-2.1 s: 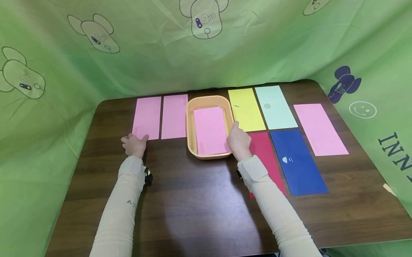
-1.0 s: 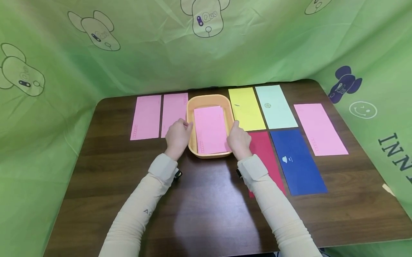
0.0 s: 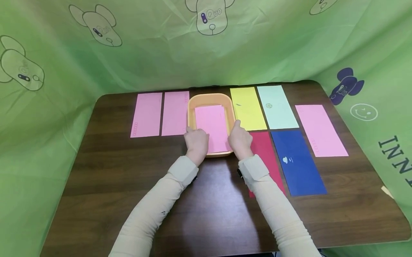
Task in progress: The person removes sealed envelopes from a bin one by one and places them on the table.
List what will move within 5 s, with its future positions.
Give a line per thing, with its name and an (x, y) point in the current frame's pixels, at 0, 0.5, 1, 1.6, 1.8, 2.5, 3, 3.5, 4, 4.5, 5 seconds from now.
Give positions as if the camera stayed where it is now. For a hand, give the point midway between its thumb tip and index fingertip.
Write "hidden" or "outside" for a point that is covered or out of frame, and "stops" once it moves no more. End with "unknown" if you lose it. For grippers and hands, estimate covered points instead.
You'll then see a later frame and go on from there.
pink envelope: (212, 129) (212, 129) (212, 128) (212, 128) (212, 128) (213, 129) (214, 128) (216, 125) (213, 122) (201, 118) (187, 120)
left hand: (208, 137) (210, 140) (211, 141) (208, 138) (208, 136) (207, 135) (208, 131) (210, 127) (204, 123) (191, 122) (176, 130)

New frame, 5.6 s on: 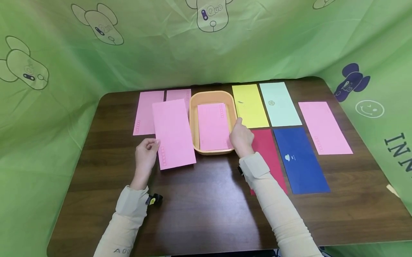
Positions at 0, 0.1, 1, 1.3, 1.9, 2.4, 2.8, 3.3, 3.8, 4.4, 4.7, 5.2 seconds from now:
pink envelope: (174, 133) (173, 136) (175, 166) (176, 168) (177, 167) (178, 167) (179, 166) (179, 166) (179, 166) (179, 167) (175, 161) (175, 161)
left hand: (161, 142) (159, 144) (161, 172) (161, 174) (163, 175) (164, 175) (164, 175) (164, 175) (164, 175) (163, 175) (164, 169) (177, 145)

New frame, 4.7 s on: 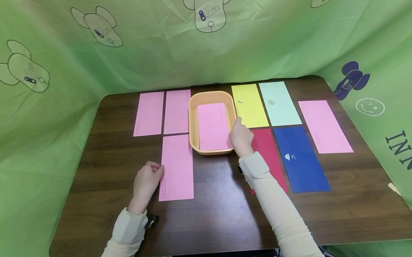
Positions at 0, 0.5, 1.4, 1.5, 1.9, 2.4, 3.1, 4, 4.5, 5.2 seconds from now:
pink envelope: (213, 126) (213, 126) (213, 126) (213, 126) (213, 126) (212, 127) (214, 126) (217, 122) (219, 122) (216, 116)
left hand: (164, 169) (177, 145) (207, 129) (208, 130) (211, 133) (213, 136) (208, 130) (210, 130) (209, 129) (206, 123)

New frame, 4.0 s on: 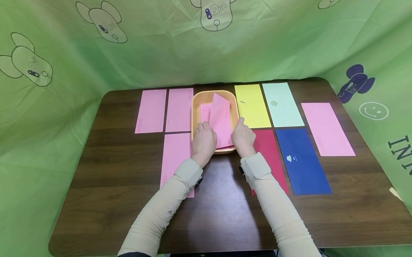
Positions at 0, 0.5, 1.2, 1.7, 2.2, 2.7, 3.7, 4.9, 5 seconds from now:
pink envelope: (220, 122) (222, 121) (220, 116) (205, 107) (189, 118) (164, 142) (143, 165) stops
left hand: (213, 129) (212, 128) (209, 122) (191, 113) (173, 123) (148, 148) (126, 168) stops

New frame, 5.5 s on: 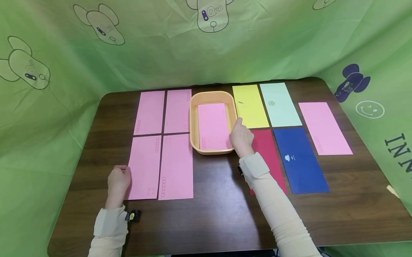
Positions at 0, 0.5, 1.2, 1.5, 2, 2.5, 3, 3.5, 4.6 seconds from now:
left hand: (128, 170) (127, 170) (128, 171) (128, 171) (128, 170) (143, 148) (187, 129) (210, 128) (211, 140)

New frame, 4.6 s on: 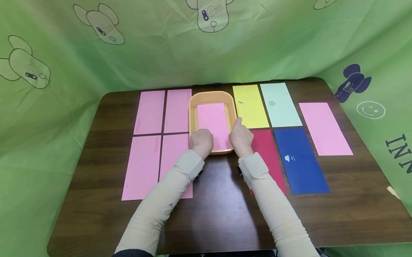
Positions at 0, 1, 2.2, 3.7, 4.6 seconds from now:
pink envelope: (213, 126) (210, 124) (145, 116) (112, 139) hidden
left hand: (211, 140) (204, 126) (126, 126) (97, 150) unknown

